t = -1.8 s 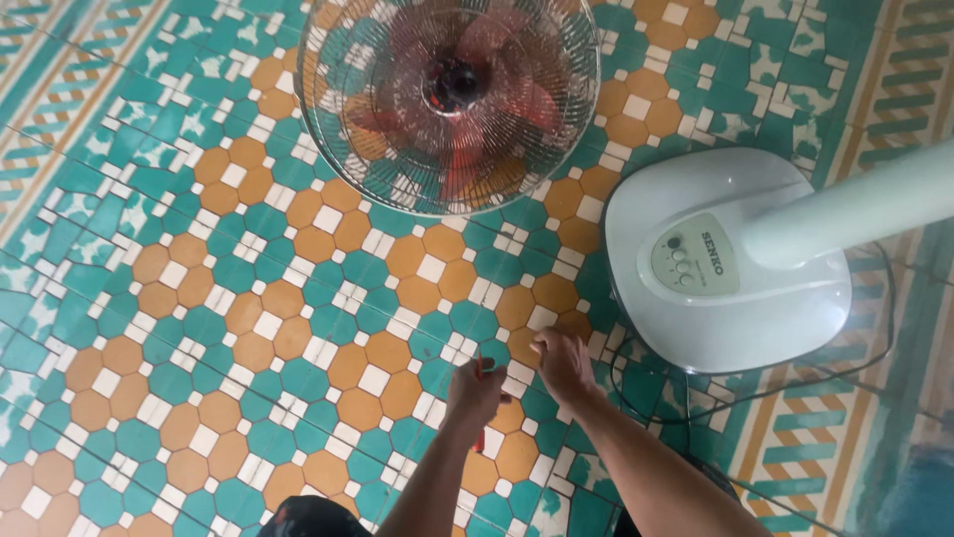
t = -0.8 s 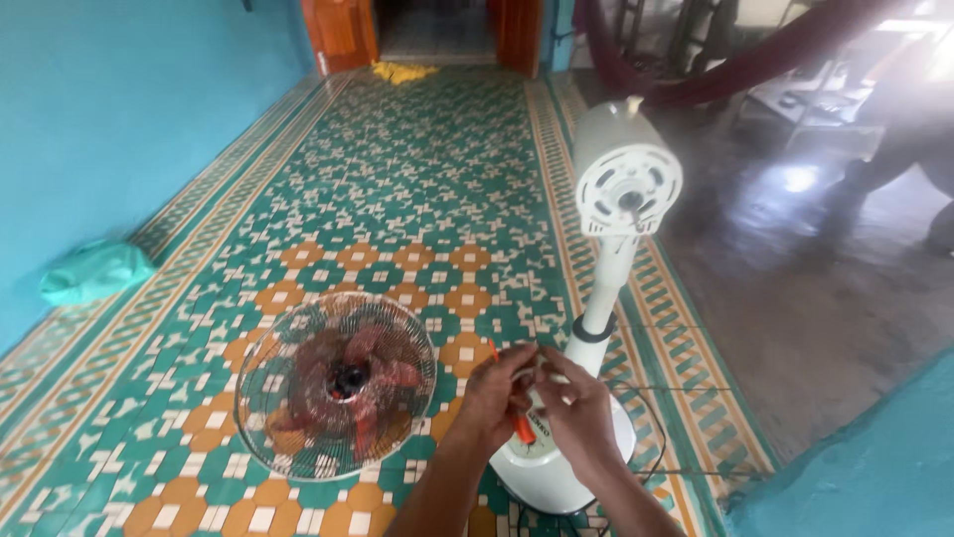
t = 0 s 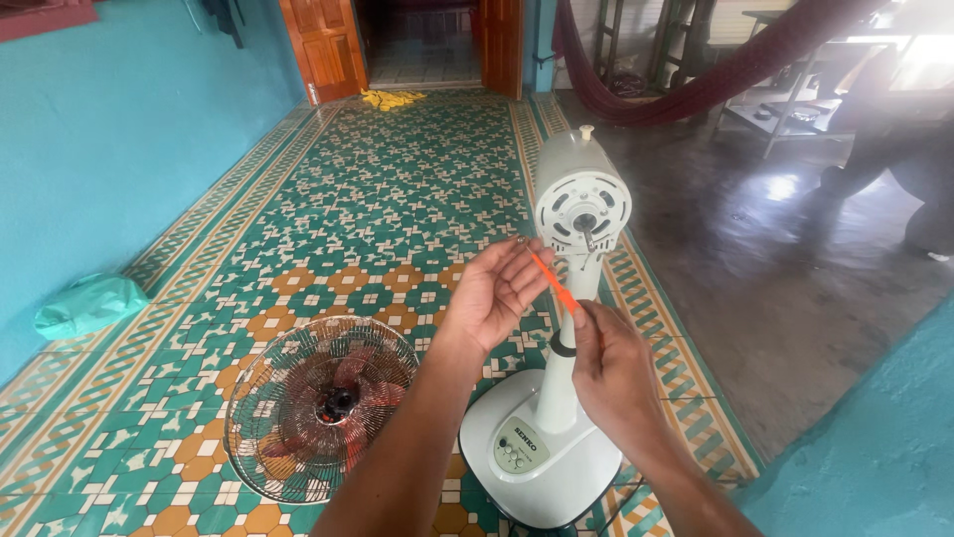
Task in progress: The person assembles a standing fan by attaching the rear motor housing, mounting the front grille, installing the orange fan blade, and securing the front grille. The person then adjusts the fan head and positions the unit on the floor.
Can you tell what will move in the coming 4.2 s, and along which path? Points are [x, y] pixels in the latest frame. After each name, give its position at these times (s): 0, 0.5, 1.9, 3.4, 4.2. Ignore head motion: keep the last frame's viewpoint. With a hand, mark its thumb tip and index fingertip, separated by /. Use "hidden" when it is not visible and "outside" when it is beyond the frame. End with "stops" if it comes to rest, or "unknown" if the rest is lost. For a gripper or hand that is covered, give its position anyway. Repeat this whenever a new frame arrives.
orange screwdriver: [559, 289] [566, 287] [564, 261] [564, 256] [565, 250]
left hand: [507, 240]/[523, 243] [517, 241]/[532, 244] [551, 226]/[560, 234] [552, 222]/[556, 228] [552, 220]/[553, 222]
right hand: [578, 313]/[575, 305] [580, 313]/[584, 294] [569, 306]/[577, 281] [566, 285]/[574, 273] [575, 260]/[566, 277]

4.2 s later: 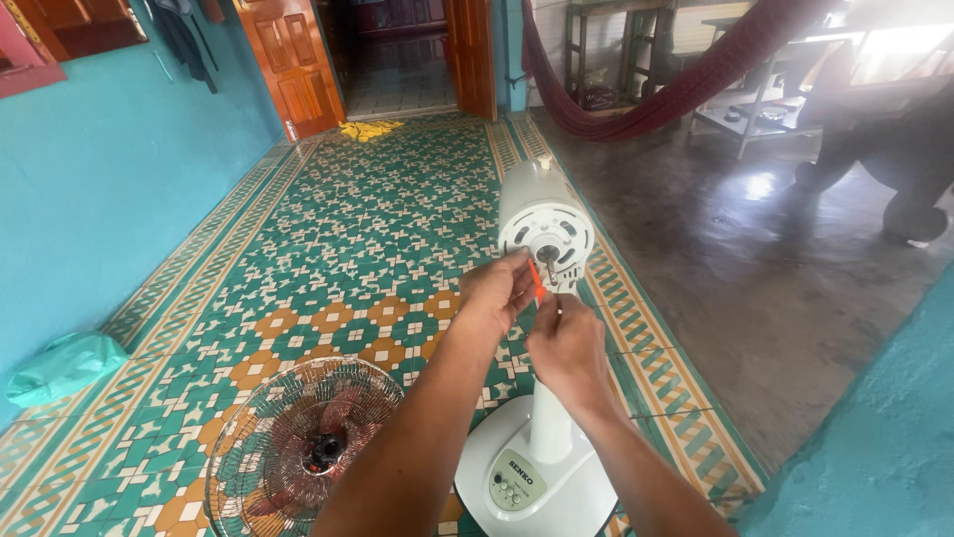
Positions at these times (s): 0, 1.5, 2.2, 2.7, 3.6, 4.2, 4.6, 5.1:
right hand: [547, 297]/[539, 314] [548, 295]/[531, 303] [549, 292]/[535, 308] [545, 291]/[528, 304] [545, 292]/[529, 304] [547, 294]/[526, 303] [549, 295]/[530, 304] [537, 291]/[525, 299]

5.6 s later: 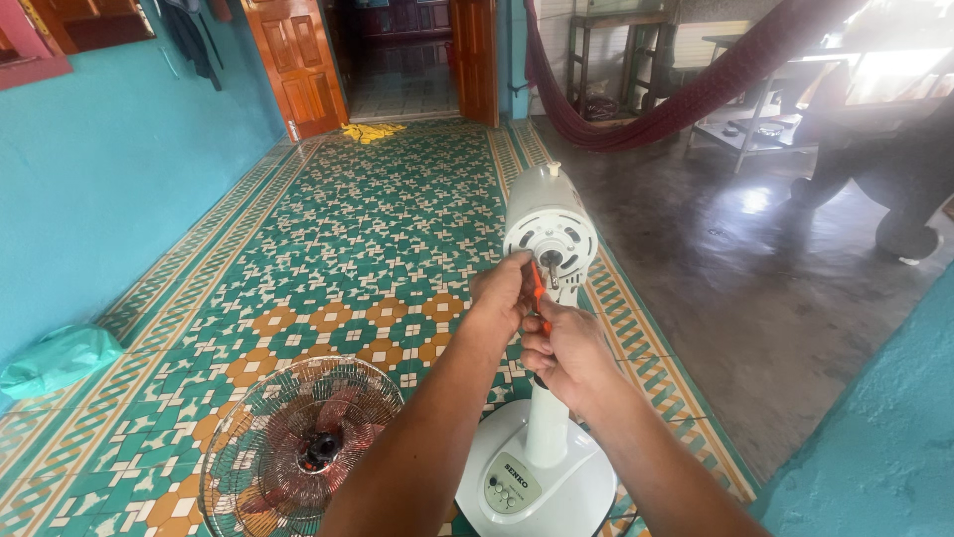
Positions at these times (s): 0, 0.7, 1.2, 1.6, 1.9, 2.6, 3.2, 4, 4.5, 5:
left hand: [526, 254]/[527, 263] [526, 252]/[530, 262] [526, 252]/[528, 265] [527, 253]/[531, 270] [525, 253]/[527, 256] [525, 264]/[502, 251] [528, 259]/[517, 218] [529, 260]/[515, 230] stops

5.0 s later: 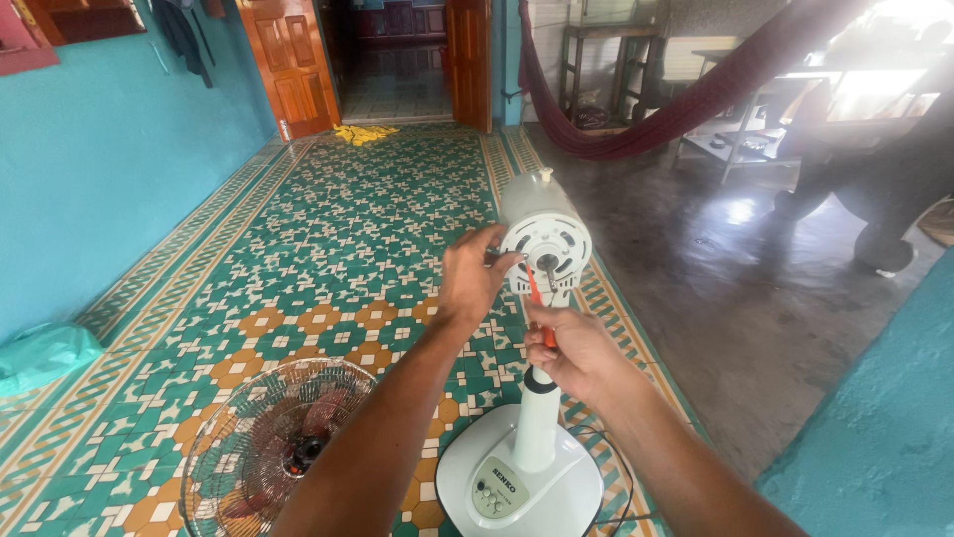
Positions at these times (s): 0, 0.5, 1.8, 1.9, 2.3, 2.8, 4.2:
orange screwdriver: [540, 306] [536, 309] [519, 304] [525, 302] [528, 304] [539, 305] hidden
left hand: [519, 260]/[506, 229] [518, 257]/[505, 229] [516, 260]/[503, 229] [514, 260]/[505, 225] [521, 262]/[534, 280] [530, 258]/[535, 273] [561, 264]/[558, 267]

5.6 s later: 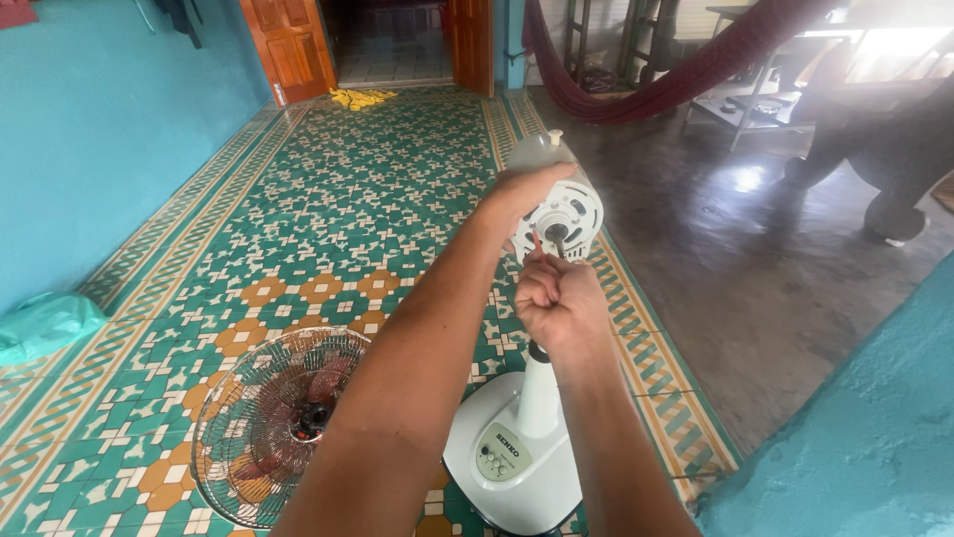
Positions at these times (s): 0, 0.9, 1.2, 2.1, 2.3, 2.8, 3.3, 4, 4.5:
orange screwdriver: [537, 254] [408, 379] [375, 404] [449, 391] [481, 442] [466, 428] [428, 364] [454, 360] [436, 380]
round wire rear grille with chrome rim: [301, 424] [301, 424] [301, 424] [322, 416] [334, 426] [322, 416] [322, 408] [303, 380] [201, 393]
left hand: [569, 169]/[558, 192] [323, 417]/[323, 421] [304, 477]/[283, 468] [235, 489]/[221, 486] [236, 495]/[223, 493] [245, 495]/[190, 489] [269, 475]/[204, 464] [175, 426]/[169, 406] [302, 295]/[333, 284]
right hand: [545, 255]/[544, 256] [389, 395]/[402, 399] [363, 431]/[375, 421] [436, 398]/[443, 398] [466, 445]/[477, 451] [453, 430]/[460, 424] [427, 382]/[437, 365] [443, 370]/[452, 376] [402, 384]/[421, 343]

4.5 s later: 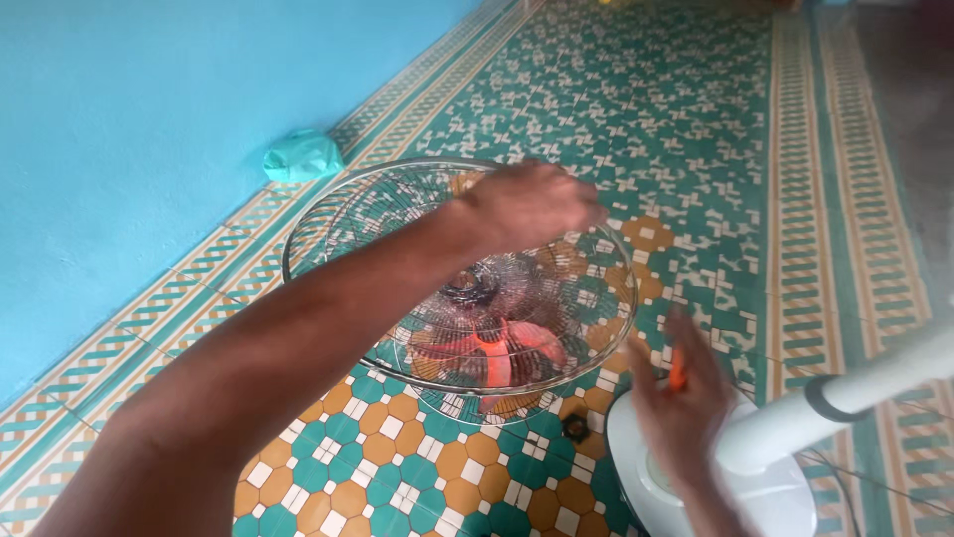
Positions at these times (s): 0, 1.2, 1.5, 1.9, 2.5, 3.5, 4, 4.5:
orange screwdriver: [677, 367] outside outside outside outside outside outside outside
round wire rear grille with chrome rim: [461, 277] outside outside outside outside stops
left hand: [568, 210]/[604, 210] [579, 318]/[548, 268] [625, 279]/[634, 270] [698, 184]/[696, 197] [687, 176]/[689, 187] [663, 197]/[681, 219] [670, 186]/[672, 242] [671, 183]/[682, 218]
right hand: [631, 351]/[675, 317] outside outside outside outside outside outside outside

